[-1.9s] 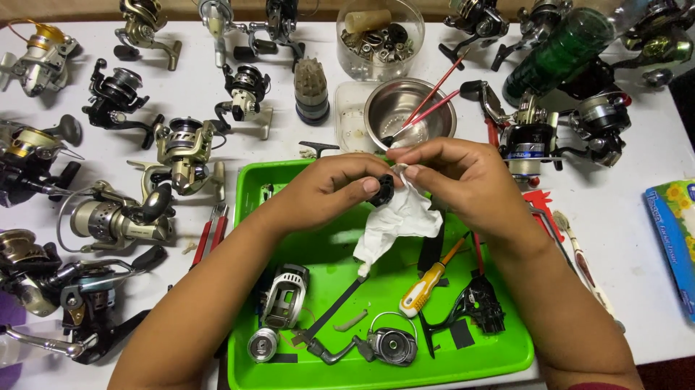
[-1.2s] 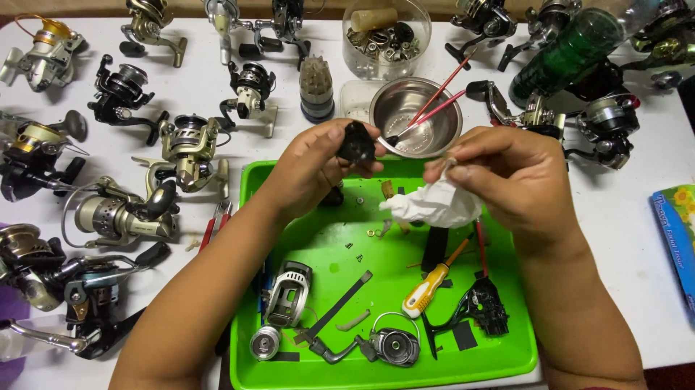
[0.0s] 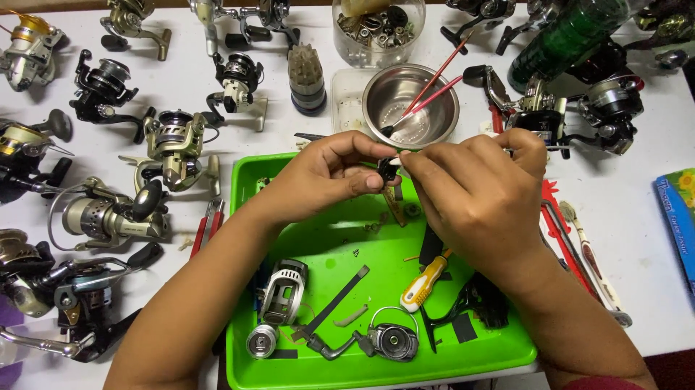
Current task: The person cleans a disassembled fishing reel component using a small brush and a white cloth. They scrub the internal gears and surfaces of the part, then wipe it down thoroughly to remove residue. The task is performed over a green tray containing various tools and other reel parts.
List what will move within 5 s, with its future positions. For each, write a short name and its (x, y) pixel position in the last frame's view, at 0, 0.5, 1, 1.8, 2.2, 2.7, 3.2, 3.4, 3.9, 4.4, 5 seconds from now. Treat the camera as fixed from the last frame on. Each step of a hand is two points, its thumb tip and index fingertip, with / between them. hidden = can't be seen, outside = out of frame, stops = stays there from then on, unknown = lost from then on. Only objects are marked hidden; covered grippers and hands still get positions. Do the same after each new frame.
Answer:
small black reel side cover: (387, 170) (389, 171) (386, 170) (381, 160) (381, 158) (382, 162) (383, 161) (382, 160) (381, 171) (377, 175) (373, 182)
white cloth: (396, 163) (393, 168) (398, 172) (389, 170) (389, 170) (390, 170) (391, 171) (398, 169) (418, 164) (409, 167) (404, 171)
left hand: (379, 184)/(391, 156) (381, 181)/(392, 158) (379, 174)/(392, 158) (375, 171)/(387, 149) (373, 163)/(386, 144) (378, 174)/(388, 148) (379, 175)/(389, 147) (379, 174)/(389, 148) (374, 163)/(384, 150) (373, 159)/(385, 154) (371, 160)/(391, 174)
right hand: (416, 153)/(405, 157) (414, 159)/(402, 167) (398, 169)/(397, 175) (409, 172)/(399, 172) (406, 173)/(399, 172) (407, 165)/(400, 164) (413, 175)/(401, 168) (411, 167)/(399, 159) (412, 159)/(396, 164) (408, 158)/(395, 169) (399, 165)/(396, 177)

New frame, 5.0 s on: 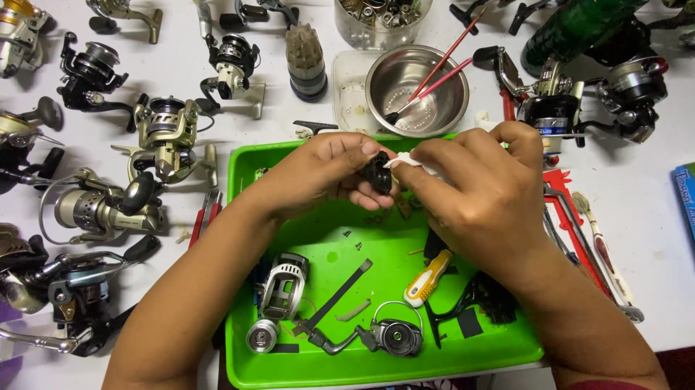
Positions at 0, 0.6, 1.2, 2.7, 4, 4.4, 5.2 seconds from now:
small black reel side cover: (377, 173) (377, 182) (379, 169) (380, 150) (376, 148) (377, 152) (383, 176)
white cloth: (410, 163) (414, 155) (421, 171) (422, 163) (399, 151) (393, 158) (422, 169)
left hand: (375, 150)/(396, 164) (379, 156)/(393, 182) (378, 148)/(394, 155) (360, 143)/(383, 130) (362, 138)/(395, 135) (363, 140)/(390, 136) (381, 157)/(381, 171)
right hand: (405, 155)/(401, 169) (400, 164)/(392, 171) (421, 164)/(403, 173) (436, 142)/(425, 143) (417, 149)/(410, 151) (412, 155)/(401, 157) (411, 160)/(396, 168)

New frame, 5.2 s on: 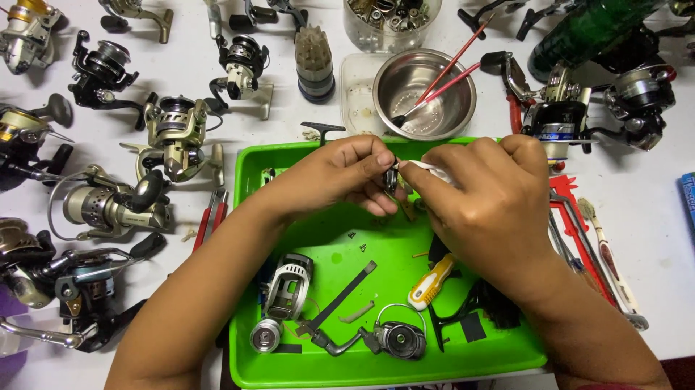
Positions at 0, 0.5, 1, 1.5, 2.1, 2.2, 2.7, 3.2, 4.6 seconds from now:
small black reel side cover: (390, 178) (390, 161) (390, 172) (390, 169) (390, 173) (390, 173) (385, 153) (386, 154) (392, 162)
white cloth: (430, 171) (430, 169) (430, 169) (429, 157) (439, 164) (438, 164) (425, 167) (413, 153) (400, 163)
left hand: (389, 159)/(388, 172) (394, 174)/(406, 154) (389, 157)/(411, 162) (387, 152)/(412, 158) (389, 157)/(408, 165) (391, 158)/(407, 165) (371, 143)/(407, 132) (368, 158)/(397, 133) (382, 178)/(397, 142)
right hand: (419, 162)/(404, 169) (419, 162)/(405, 165) (416, 162)/(412, 171) (437, 143)/(424, 147) (424, 156)/(408, 158) (417, 159)/(405, 158) (436, 149)/(426, 152) (433, 151)/(422, 156) (423, 164)/(410, 166)

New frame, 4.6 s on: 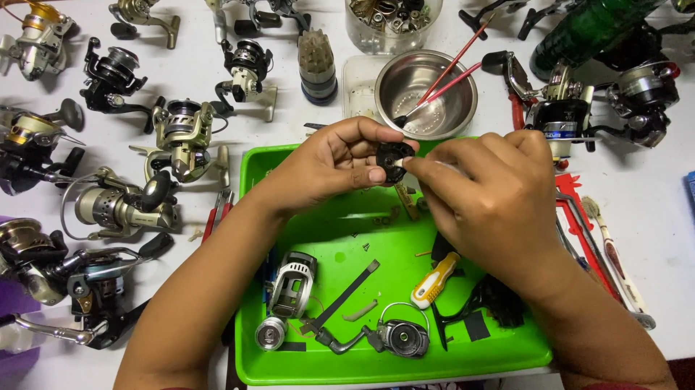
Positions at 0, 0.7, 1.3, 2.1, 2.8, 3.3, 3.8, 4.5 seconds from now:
white cloth: (401, 163) (439, 166) (443, 169) (439, 176) (435, 181) (418, 190) (442, 169) (434, 171)
left hand: (383, 178)/(398, 142) (386, 188)/(406, 144) (386, 183)/(409, 148) (386, 185)/(410, 152) (386, 184)/(409, 149) (387, 183)/(408, 145) (381, 175)/(395, 134) (380, 173)/(398, 130)
right hand: (424, 163)/(411, 166) (423, 169)/(402, 163) (424, 167)/(407, 162) (417, 179)/(406, 178) (426, 177)/(418, 173) (423, 176)/(415, 172) (467, 143)/(446, 140) (444, 149)/(437, 146)

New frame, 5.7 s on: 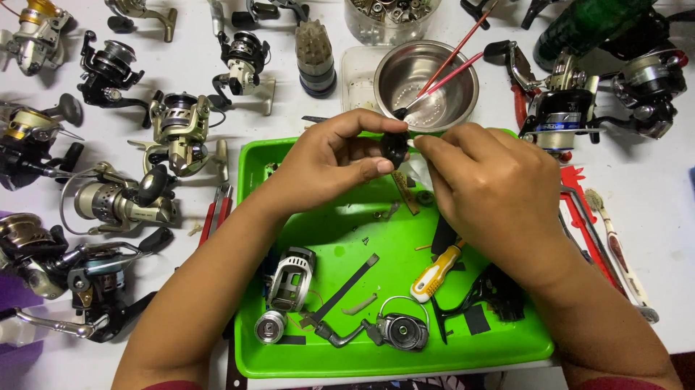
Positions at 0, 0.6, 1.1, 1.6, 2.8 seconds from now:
small black reel side cover: (394, 147) (393, 148) (386, 139) (389, 135) (369, 143)
white cloth: (418, 170) (414, 179) (406, 167) (423, 165) (405, 175)
left hand: (389, 167)/(401, 129) (385, 165)/(400, 126) (376, 154)/(393, 115) (381, 153)/(399, 114) (368, 156)/(377, 113)
right hand: (432, 149)/(421, 144) (433, 150)/(418, 139) (415, 146)/(418, 140) (416, 138)/(417, 134) (400, 145)/(393, 144)

